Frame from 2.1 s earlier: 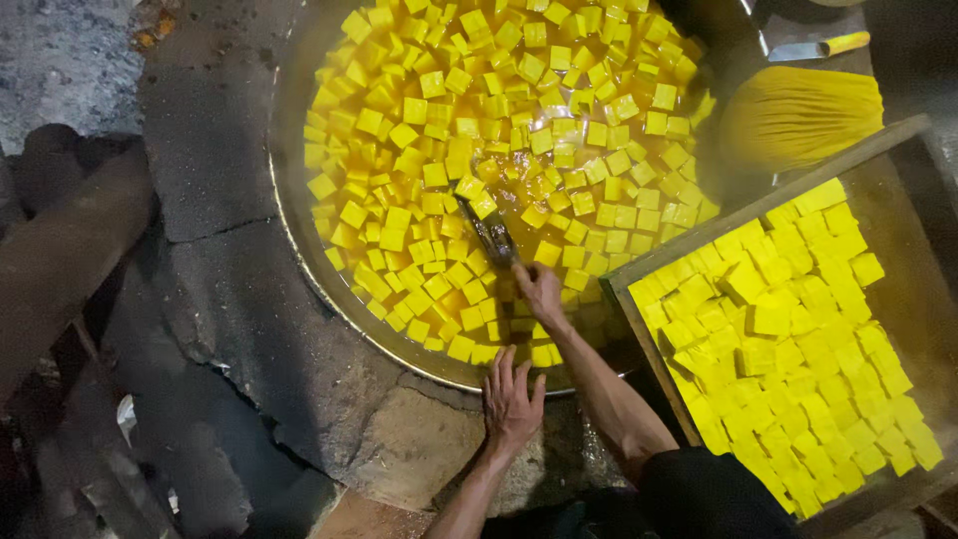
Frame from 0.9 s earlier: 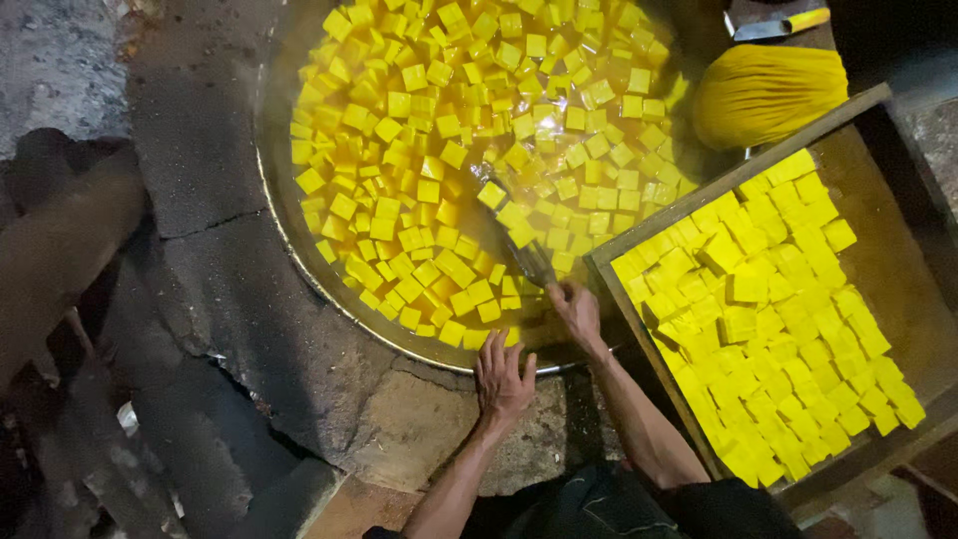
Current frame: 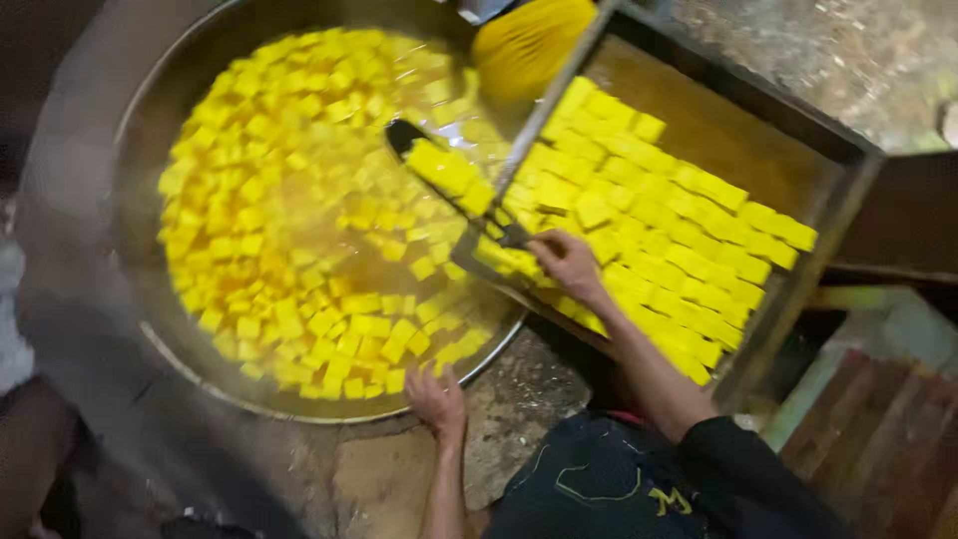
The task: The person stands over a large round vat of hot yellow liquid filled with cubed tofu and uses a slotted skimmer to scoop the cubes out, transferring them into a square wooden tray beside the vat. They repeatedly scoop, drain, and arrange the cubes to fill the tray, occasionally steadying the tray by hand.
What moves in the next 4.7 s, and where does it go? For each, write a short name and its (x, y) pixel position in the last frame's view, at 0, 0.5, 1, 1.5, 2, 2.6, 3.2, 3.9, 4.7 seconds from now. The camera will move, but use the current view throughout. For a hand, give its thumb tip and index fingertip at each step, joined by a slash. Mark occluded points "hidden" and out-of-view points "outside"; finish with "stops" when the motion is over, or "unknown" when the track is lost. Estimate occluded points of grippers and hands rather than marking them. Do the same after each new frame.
dark slotted skimmer: (479, 207) (740, 163) (722, 173) (463, 248) (401, 282) (371, 268) (379, 271) (555, 219) (803, 249)
row of yellow tofu cubes: (449, 174) (712, 135) (696, 188) hidden hidden hidden hidden hidden hidden
yellow tofu cube: hidden hidden hidden hidden hidden hidden (334, 248) (507, 155) (747, 162)
left hand: (448, 364)/(429, 357) (557, 297)/(542, 277) (524, 333)/(510, 318) (442, 344)/(419, 336) (456, 355)/(434, 347) (464, 356)/(448, 350) (464, 360)/(447, 353) (444, 377)/(427, 370) (691, 206)/(688, 183)
right hand: (533, 246)/(533, 245) (773, 204)/(786, 199) (756, 210)/(770, 199) (526, 281)/(526, 281) (425, 296)/(446, 297) (380, 280)/(403, 280) (395, 284)/(415, 282) (602, 278)/(606, 281) (801, 332)/(813, 316)

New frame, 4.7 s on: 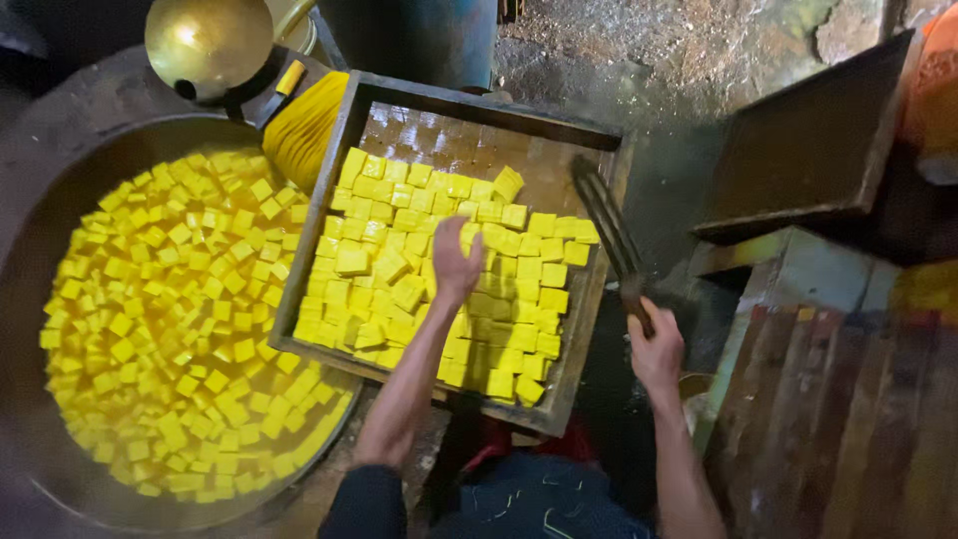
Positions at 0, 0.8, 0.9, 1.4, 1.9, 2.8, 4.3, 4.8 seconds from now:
dark slotted skimmer: (614, 240) (711, 275) (712, 257) (360, 299) (300, 362) (299, 353) (609, 202) (609, 193)
row of yellow tofu cubes: hidden hidden hidden hidden hidden (273, 337) (567, 181) (557, 205)
left hand: (479, 234)/(466, 215) (529, 179)/(521, 165) (523, 219)/(520, 210) (289, 418)/(275, 412) (327, 422)/(310, 422) (332, 426)/(320, 423) (336, 401)/(322, 394) (359, 405)/(351, 402)
right hand: (633, 320)/(643, 301) (712, 366)/(723, 348) (710, 357)/(711, 342) (421, 336)/(423, 336) (317, 373)/(342, 374) (327, 367)/(348, 363) (655, 235)/(672, 226) (659, 228)/(683, 219)

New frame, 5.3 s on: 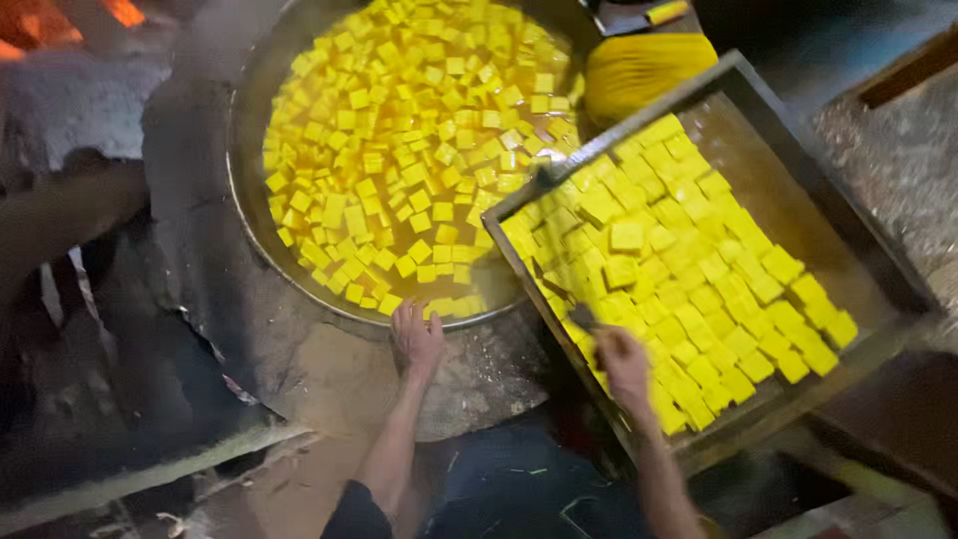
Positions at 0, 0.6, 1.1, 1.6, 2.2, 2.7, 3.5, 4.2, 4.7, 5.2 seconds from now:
dark slotted skimmer: (566, 266) (447, 224) (470, 215) (644, 270) (458, 270) (430, 237) (431, 226) (424, 215) (540, 193) (739, 202)
row of yellow tofu cubes: hidden hidden hidden hidden hidden (403, 206) (408, 191) (409, 188) (527, 158) (730, 153)
left hand: (438, 315)/(427, 302) (454, 331)/(443, 317) (450, 340)/(440, 327) (449, 325)/(438, 316) (450, 328)/(442, 316) (454, 331)/(446, 322) (453, 331)/(444, 320) (453, 336)/(443, 325) (490, 316)/(480, 294) (558, 299)/(555, 273)
right hand: (600, 334)/(596, 332) (452, 240)/(468, 245) (503, 273)/(510, 275) (632, 339)/(639, 343) (475, 295)/(496, 303) (440, 253)/(458, 257) (448, 256)/(460, 261) (431, 232)/(442, 239) (572, 247)/(570, 250) (754, 233)/(770, 237)

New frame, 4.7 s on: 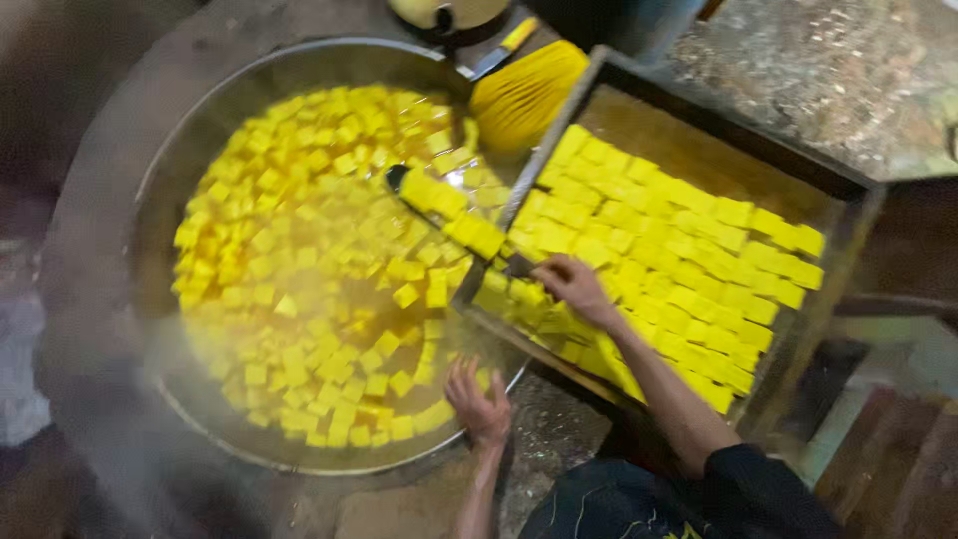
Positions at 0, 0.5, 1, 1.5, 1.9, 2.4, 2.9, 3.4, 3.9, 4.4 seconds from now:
dark slotted skimmer: (482, 240) (654, 158) (647, 147) (457, 275) (437, 329) (390, 306) (433, 313) (377, 320) (368, 306) (360, 297)
row of yellow tofu cubes: (454, 214) (625, 122) (602, 135) hidden hidden hidden hidden hidden hidden hidden
row of yellow tofu cubes: hidden hidden hidden hidden hidden (342, 290) (409, 299) (348, 306) (339, 290) (328, 280)
left hand: (497, 374)/(476, 359) (549, 323)/(534, 302) (550, 323)/(533, 302) (425, 395)/(394, 387) (437, 405)/(399, 397) (446, 410)/(413, 402) stops
right hand: (537, 273)/(537, 275) (682, 179)/(695, 174) (678, 194)/(688, 187) (514, 303)/(517, 304) (459, 342)/(481, 335) (406, 318)/(422, 309) (456, 333)/(471, 328) (396, 327)/(415, 338) (383, 317)/(402, 312) (372, 308)/(392, 306)

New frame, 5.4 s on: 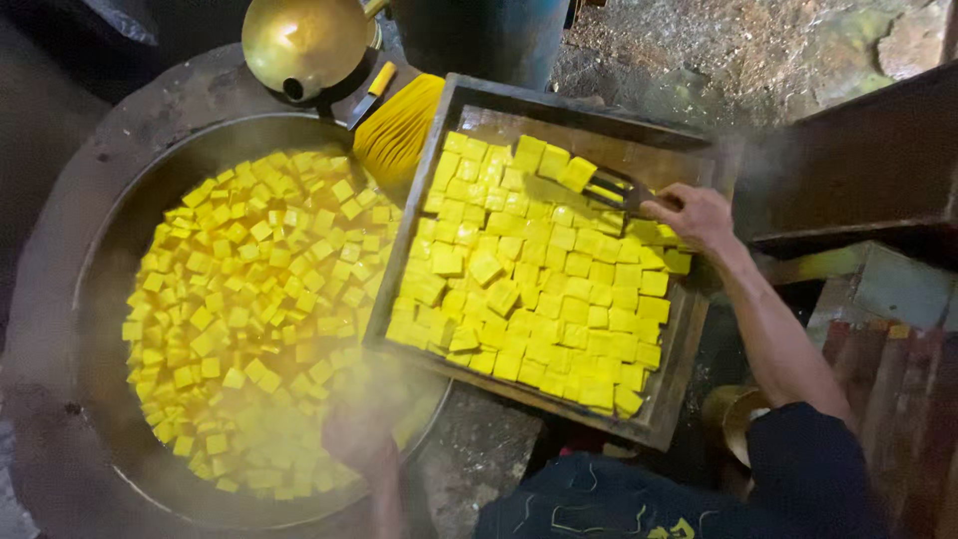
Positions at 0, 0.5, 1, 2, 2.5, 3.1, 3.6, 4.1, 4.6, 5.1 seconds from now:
dark slotted skimmer: (597, 184) (631, 176) (694, 163) (358, 357) (422, 235) (635, 162) (475, 222) (386, 340) (351, 339) (330, 337)
pair of yellow tofu cubes: hidden hidden hidden hidden (365, 199) (549, 148) hidden hidden hidden hidden
left hand: (369, 407)/(342, 403) (501, 185)/(489, 160) (542, 165)/(538, 142) (411, 429)/(383, 427) (386, 434)/(361, 431) (476, 260)/(460, 244) (386, 402)/(363, 401) (412, 420)/(386, 421) (424, 423)/(406, 422) (420, 425)/(403, 425)
right hand: (642, 210)/(658, 199) (665, 210)/(677, 202) (730, 221)/(740, 215) (364, 370)/(383, 363) (484, 281)/(484, 279) (656, 217)/(673, 218) (535, 266)/(537, 262) (411, 350)/(429, 338) (377, 345)/(396, 332) (337, 345)/(360, 335)

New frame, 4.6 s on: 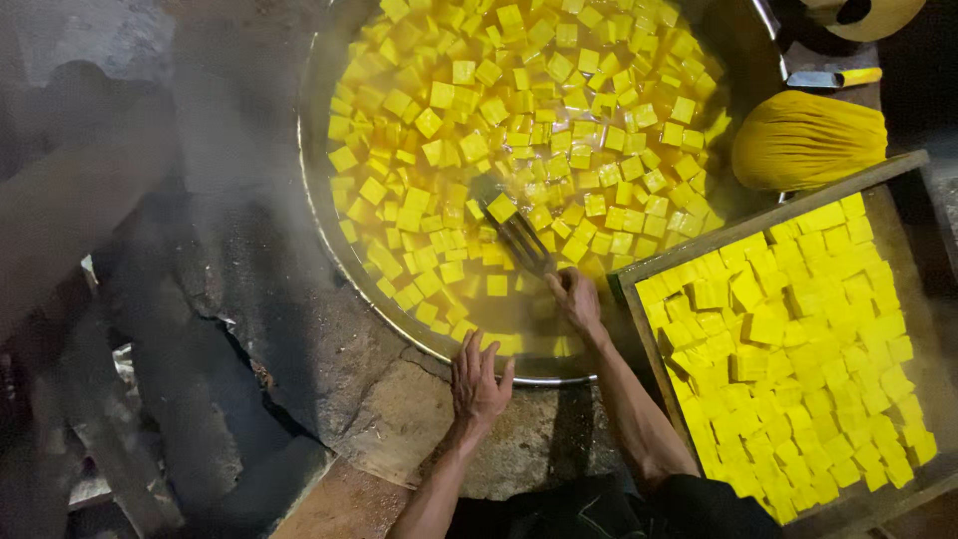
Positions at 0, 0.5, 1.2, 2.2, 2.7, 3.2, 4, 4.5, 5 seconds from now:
dark slotted skimmer: (519, 237) (506, 216) (506, 240) (515, 220) (512, 250) (557, 268) (535, 231) (511, 235) (540, 289)
row of yellow tofu cubes: hidden hidden (468, 207) (490, 187) (499, 212) (548, 236) (526, 198) (504, 215) (540, 283)
right hand: (541, 269)/(555, 270) (510, 231)/(526, 239) (525, 265)/(540, 266) (526, 245)/(540, 249) (536, 295)/(539, 295) (562, 279)/(570, 271) (540, 252)/(545, 257) (535, 283)/(535, 283) (551, 323)/(561, 329)

